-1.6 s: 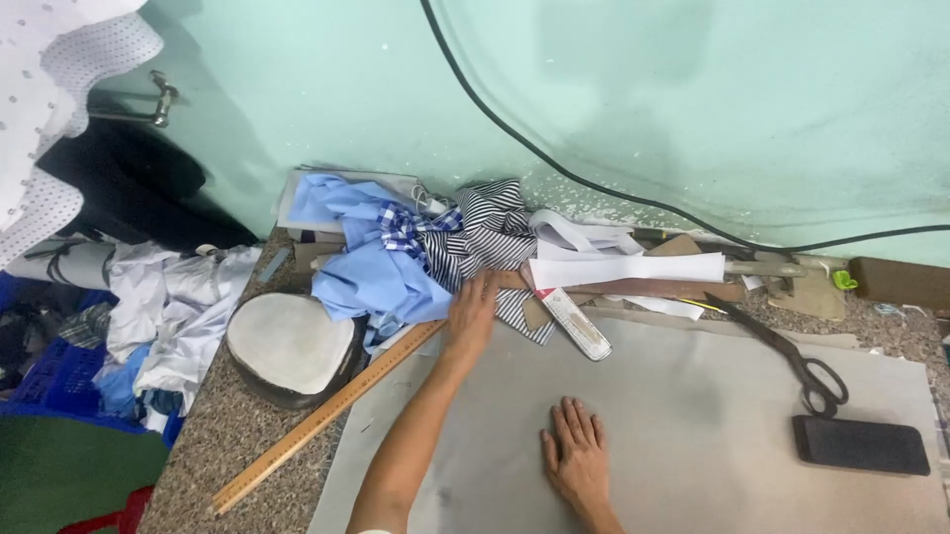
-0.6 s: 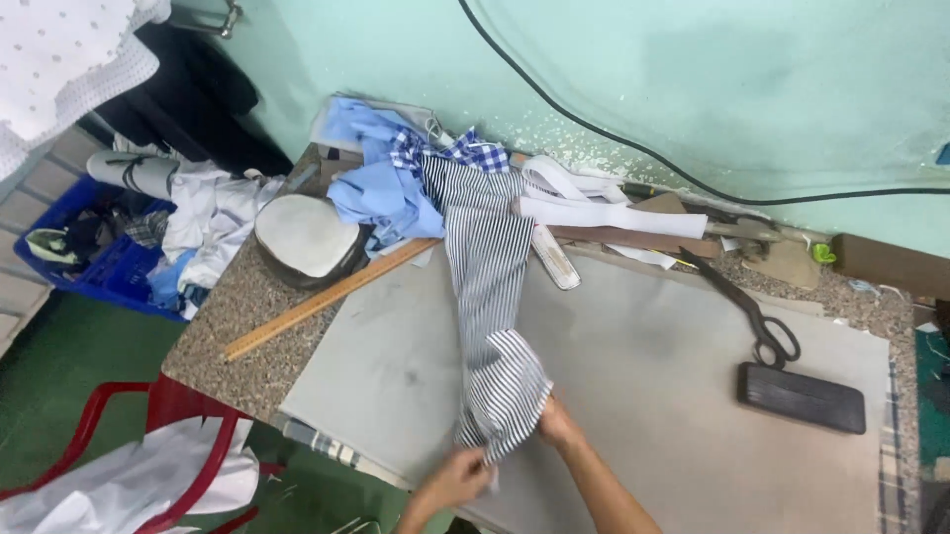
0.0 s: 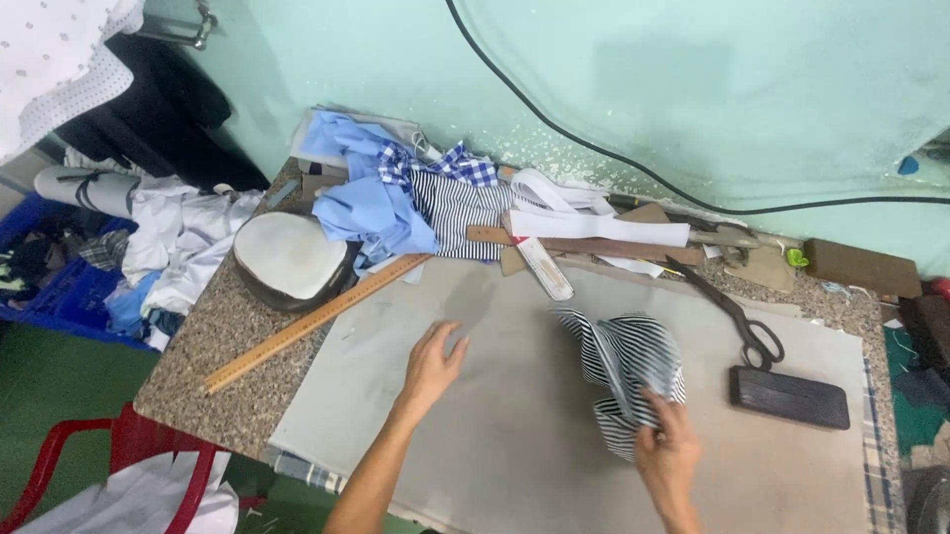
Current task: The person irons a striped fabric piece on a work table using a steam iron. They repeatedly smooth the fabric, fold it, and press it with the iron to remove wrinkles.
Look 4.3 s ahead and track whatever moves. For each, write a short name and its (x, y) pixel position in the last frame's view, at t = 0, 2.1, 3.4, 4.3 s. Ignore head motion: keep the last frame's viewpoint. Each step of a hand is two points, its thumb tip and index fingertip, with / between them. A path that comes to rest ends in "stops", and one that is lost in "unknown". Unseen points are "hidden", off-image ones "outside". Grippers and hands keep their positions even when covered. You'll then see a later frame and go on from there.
black-and-white striped fabric panel: (631, 378) (610, 468) (631, 490) (677, 520)
left hand: (465, 340)/(460, 325) outside (488, 503)/(488, 497) outside/(553, 487)
right hand: (649, 431)/(644, 394) (750, 500)/(745, 479) outside (618, 428)/(625, 432)

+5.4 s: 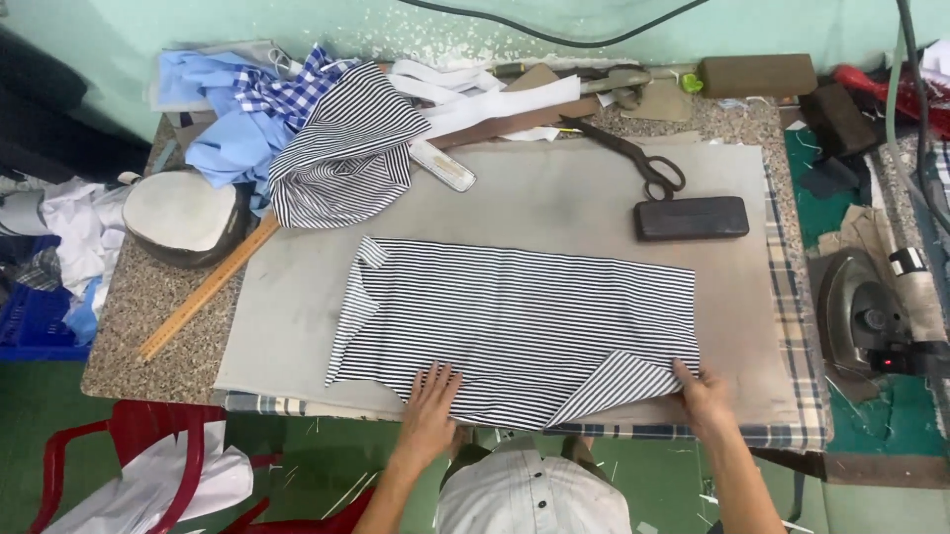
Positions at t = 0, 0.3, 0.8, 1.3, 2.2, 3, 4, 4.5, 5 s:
black-and-white striped fabric panel: (520, 329) (490, 329) (543, 225) (518, 321) (496, 227) (559, 313) (492, 266) (500, 360) (470, 327)
left hand: (453, 413)/(463, 376) (579, 427)/(545, 351) (443, 235)/(460, 210) (386, 337)/(381, 342) (416, 493)/(417, 477) (526, 276)/(534, 265) (346, 355)/(355, 334) (355, 441)/(355, 413) (451, 335)/(427, 308)
right hand: (675, 360)/(676, 357) (655, 342)/(647, 339) (672, 341)/(672, 313) (646, 374)/(637, 360) (515, 319)/(516, 291) (699, 446)/(698, 437) (720, 335)/(698, 322) (694, 458)/(673, 426) (589, 372)/(609, 342)

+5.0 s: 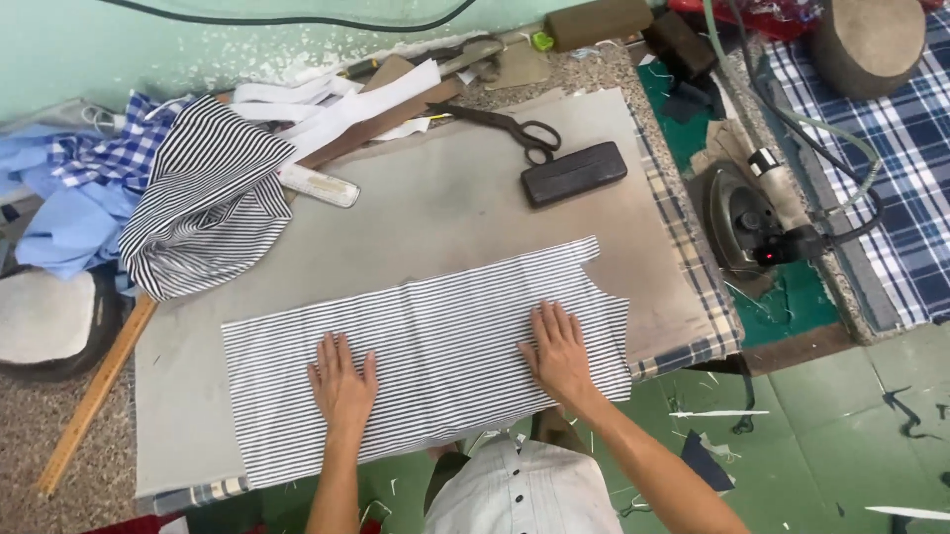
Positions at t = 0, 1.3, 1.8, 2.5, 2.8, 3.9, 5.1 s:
black rectangular pressing block: (573, 174) (581, 190) (492, 250) (247, 346) (245, 345) (389, 287) (641, 232)
steam iron: (747, 220) (744, 218) (747, 215) (400, 317) (350, 354) (592, 305) (751, 221)
left hand: (374, 356)/(342, 336) (609, 201)/(606, 165) (518, 267)/(503, 230) (262, 341)/(244, 327) (245, 343)/(242, 327) (400, 309)/(391, 270) (664, 259)/(645, 232)
right hand: (518, 347)/(530, 313) (763, 231)/(780, 210) (744, 183)/(760, 189) (362, 320)/(389, 311) (301, 363)/(325, 348) (581, 267)/(606, 285) (753, 218)/(780, 193)

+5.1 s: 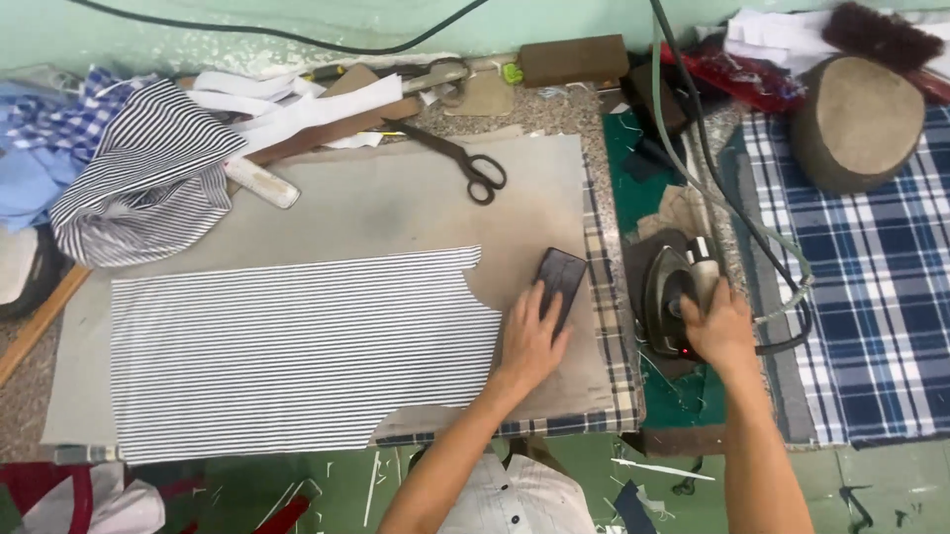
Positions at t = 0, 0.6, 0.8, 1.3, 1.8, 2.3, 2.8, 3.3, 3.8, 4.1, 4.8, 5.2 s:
black-and-white striped fabric panel: (297, 353) (297, 353) (318, 339) (331, 391) (327, 387) stops
black rectangular pressing block: (554, 294) (543, 259) (542, 263) (542, 263) (542, 263) (551, 258) (498, 314) (221, 403) (89, 498) (111, 494) (276, 369) (452, 353)
steam iron: (683, 301) (672, 305) (672, 305) (672, 305) (672, 305) (688, 303) (686, 298) (492, 333) (147, 385) (106, 354) (418, 340) (548, 289)
left hand: (568, 327)/(557, 295) (312, 417)/(279, 390) (251, 407)/(221, 383) (242, 475)/(215, 444) (275, 440)/(244, 405) (575, 300)/(538, 257) (509, 344)/(492, 307) (240, 418)/(212, 399) (101, 497)/(69, 494) (112, 501)/(95, 486) (275, 399)/(281, 364) (450, 374)/(467, 347)
right hand: (683, 299)/(720, 279) (501, 299)/(528, 268) (431, 371)/(444, 328) (450, 465)/(466, 420) (464, 430)/(478, 392) (671, 336)/(709, 314) (691, 273)/(697, 279) (462, 344)/(491, 315) (87, 408)/(125, 376) (35, 369)/(78, 337) (381, 323)/(412, 319) (523, 266)/(553, 264)

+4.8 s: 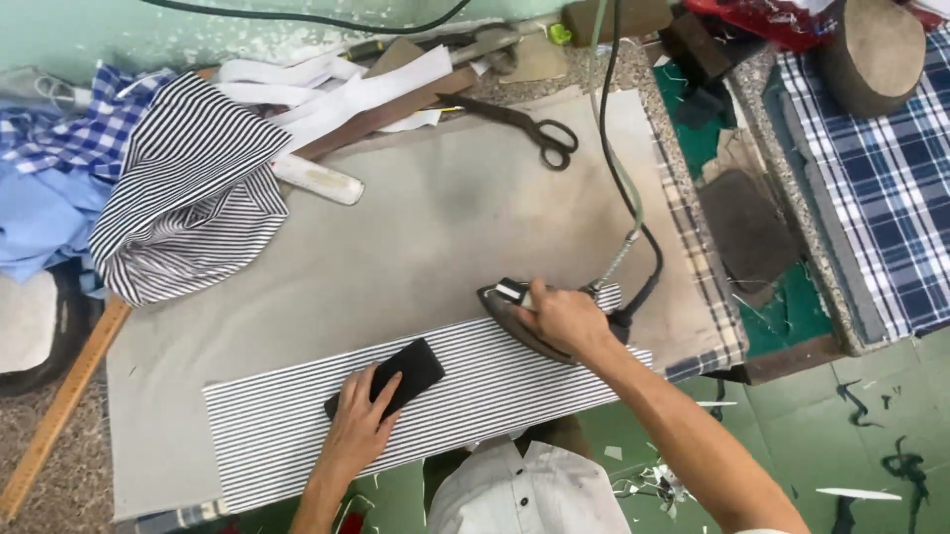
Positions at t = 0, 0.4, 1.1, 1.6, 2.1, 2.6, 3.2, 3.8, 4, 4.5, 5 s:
black rectangular pressing block: (389, 380) (571, 326) (407, 273) (379, 273) stops
steam iron: (542, 319) (653, 245) (653, 230) (651, 217) (658, 207) (669, 204) stops
left hand: (398, 411)/(399, 373) (574, 348)/(589, 317) (427, 293)/(421, 259) (522, 318)/(496, 286) (717, 323)/(670, 296) (582, 358)/(576, 346) (583, 315)/(569, 301) (638, 333)/(605, 303) stops
right hand: (513, 306)/(538, 297) (638, 225)/(660, 219) (651, 233)/(660, 195) (649, 202)/(671, 190) (651, 199)/(667, 179) (619, 292)/(614, 281) (617, 300)/(613, 299) (631, 318)/(614, 307) (633, 328)/(614, 304) stops

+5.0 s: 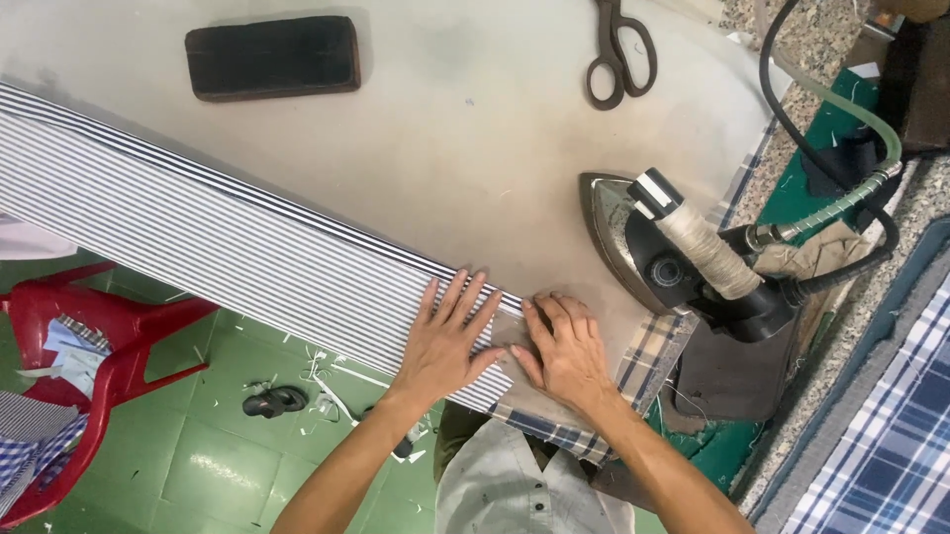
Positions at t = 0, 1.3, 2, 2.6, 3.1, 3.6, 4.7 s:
steam iron: (675, 255) (675, 255) (675, 255) (660, 296) (610, 337) (602, 330) (559, 303)
left hand: (510, 351)/(503, 295) (510, 350)/(507, 294) (512, 349)/(507, 295) (507, 350)/(502, 294) (506, 349)/(499, 292) (461, 324)/(452, 265) (407, 293)/(399, 238)
right hand: (512, 346)/(520, 302) (512, 343)/(521, 300) (554, 319)/(559, 287) (636, 295)/(662, 247) (568, 370)/(599, 322) (562, 361)/(589, 312) (516, 331)/(542, 286)

